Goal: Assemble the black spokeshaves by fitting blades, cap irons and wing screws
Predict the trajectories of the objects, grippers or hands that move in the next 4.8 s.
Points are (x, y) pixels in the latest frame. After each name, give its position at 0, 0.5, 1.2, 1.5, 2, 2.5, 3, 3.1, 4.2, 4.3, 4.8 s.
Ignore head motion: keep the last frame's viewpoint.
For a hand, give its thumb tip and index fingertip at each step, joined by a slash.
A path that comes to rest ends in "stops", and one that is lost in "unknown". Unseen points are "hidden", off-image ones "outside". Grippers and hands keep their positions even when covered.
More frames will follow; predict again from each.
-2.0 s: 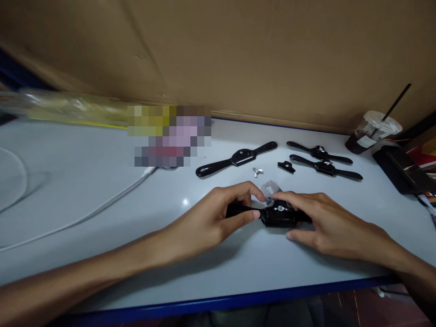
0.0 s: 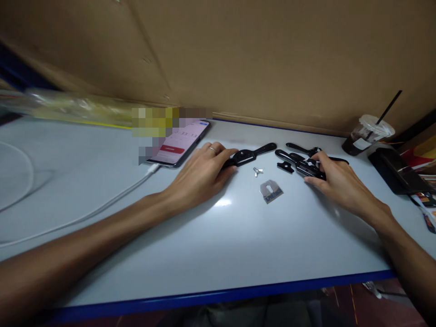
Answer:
black spokeshave body: (243, 157) (242, 156) (276, 228) (276, 226) (277, 229) (278, 224) (279, 223) (279, 223) (278, 226) stops
slotted steel blade: (271, 191) (271, 191) (271, 191) (271, 191) (274, 193) (286, 187) (278, 216) stops
black cap iron: (285, 167) (285, 167) (284, 166) (288, 184) (297, 196) (297, 196) hidden hidden (297, 193) (292, 192) (279, 224)
left hand: (234, 165)/(238, 152) (228, 164)/(235, 155) (243, 231)/(270, 224) (250, 226)/(271, 223) (253, 227)/(269, 223) (250, 220)/(263, 219) (246, 220)/(259, 224) (246, 220)/(258, 224) (254, 224)/(253, 230) stops
right hand: (308, 177)/(311, 166) (307, 174)/(314, 173) (294, 177)/(287, 172) (289, 183)/(284, 183) (277, 199)/(275, 189) (289, 185)/(292, 190) (278, 208)/(283, 218) (278, 208)/(283, 217) (298, 195)/(305, 201) (295, 192)/(300, 203) (282, 203)/(277, 208)

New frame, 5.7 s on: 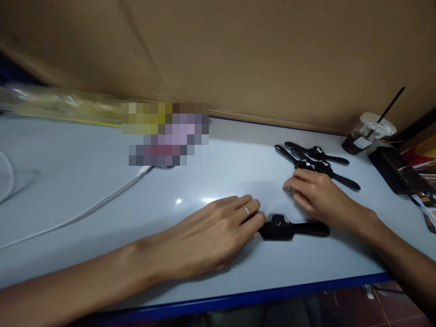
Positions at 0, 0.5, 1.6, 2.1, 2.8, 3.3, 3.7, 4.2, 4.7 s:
silver wing screw: (290, 189) (285, 216) (297, 190) (298, 189) (282, 220) (279, 219) (277, 217) (276, 214) (276, 218)
right hand: (295, 188)/(288, 194) (288, 212)/(288, 216) (305, 194)/(294, 193) (301, 192)/(300, 199) (277, 221)/(277, 223) (274, 216)/(276, 220) (274, 214)/(278, 220) (280, 209)/(285, 223) (289, 213)/(277, 224)

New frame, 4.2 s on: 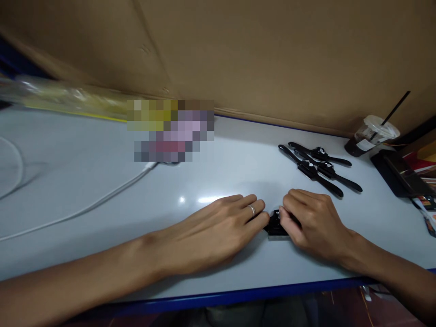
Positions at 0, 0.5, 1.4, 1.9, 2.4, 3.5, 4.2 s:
left hand: (247, 220)/(254, 233) (249, 221)/(255, 233) (248, 221)/(253, 233) (247, 222)/(273, 209) (252, 222)/(265, 218) (252, 224)/(267, 215) (252, 223)/(269, 213)
right hand: (283, 208)/(287, 223) (292, 212)/(279, 224) (293, 215)/(285, 226) (297, 209)/(284, 216) (299, 212)/(298, 224) (293, 219)/(288, 228) (296, 214)/(292, 224)

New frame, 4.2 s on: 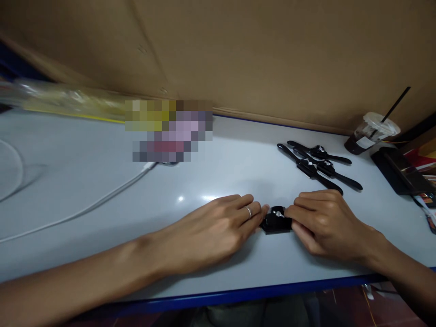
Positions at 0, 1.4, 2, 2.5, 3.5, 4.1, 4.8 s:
black spokeshave body: (277, 221) (277, 220) (277, 219) (277, 220) (275, 230) (274, 220) (273, 209)
black cap iron: (277, 220) (277, 219) (277, 219) (277, 219) (275, 228) (273, 219) (273, 208)
silver wing screw: (279, 213) (278, 215) (278, 214) (278, 213) (280, 224) (275, 213) (275, 202)
left hand: (251, 223)/(267, 212) (249, 221)/(270, 207) (249, 220)/(268, 208) (249, 220)/(265, 210) (245, 210)/(271, 208) (244, 208)/(268, 202) (250, 205)/(265, 196)
right hand: (294, 213)/(290, 223) (300, 221)/(288, 220) (302, 219)/(296, 223) (303, 215)/(279, 212) (281, 223)/(283, 223) (275, 210)/(284, 218) (275, 204)/(282, 208)

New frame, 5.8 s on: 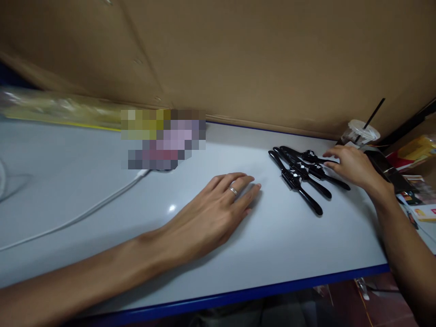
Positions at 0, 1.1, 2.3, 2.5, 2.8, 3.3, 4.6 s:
black spokeshave: (309, 157) (302, 150) (260, 223) (261, 224) (261, 225) (263, 221) (262, 221)
silver wing screw: (311, 153) (306, 145) (263, 210) (265, 209) (264, 210) (268, 213) (267, 213)
left hand: (248, 204)/(260, 189) (243, 204)/(266, 186) (263, 231)/(256, 216) (264, 230)/(255, 218) (265, 230)/(255, 220) (264, 232)/(258, 216) (262, 231)/(258, 212)
right hand: (327, 162)/(322, 159) (314, 163)/(308, 158) (263, 211)/(271, 218) (268, 211)/(273, 221) (268, 211)/(272, 222) (269, 217)/(276, 218) (274, 215)/(266, 211)

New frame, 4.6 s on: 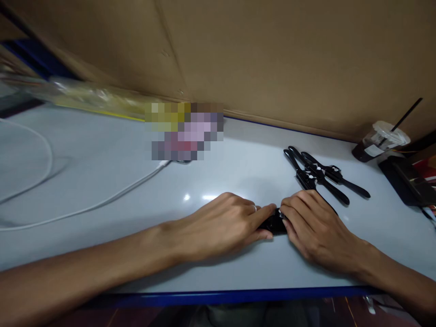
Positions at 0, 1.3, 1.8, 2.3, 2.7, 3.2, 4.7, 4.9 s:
black spokeshave: (277, 223) (284, 228) (281, 227) (280, 229) (280, 228) (283, 228) (275, 228) (277, 229)
silver wing screw: (281, 214) (285, 221) (284, 222) (279, 222) (285, 223) (285, 222) hidden (283, 219)
left hand: (275, 233)/(270, 212) (271, 237)/(269, 218) (272, 237)/(270, 217) (272, 238)/(270, 218) (272, 237)/(270, 217) (271, 236)/(269, 218) (272, 237)/(265, 222) (273, 236)/(269, 220)
right hand: (288, 217)/(279, 212) (308, 210)/(297, 222) (300, 219)/(291, 234) (301, 215)/(285, 225) (298, 219)/(287, 232) (300, 220)/(291, 228) (277, 226)/(279, 232) (281, 221)/(280, 221)

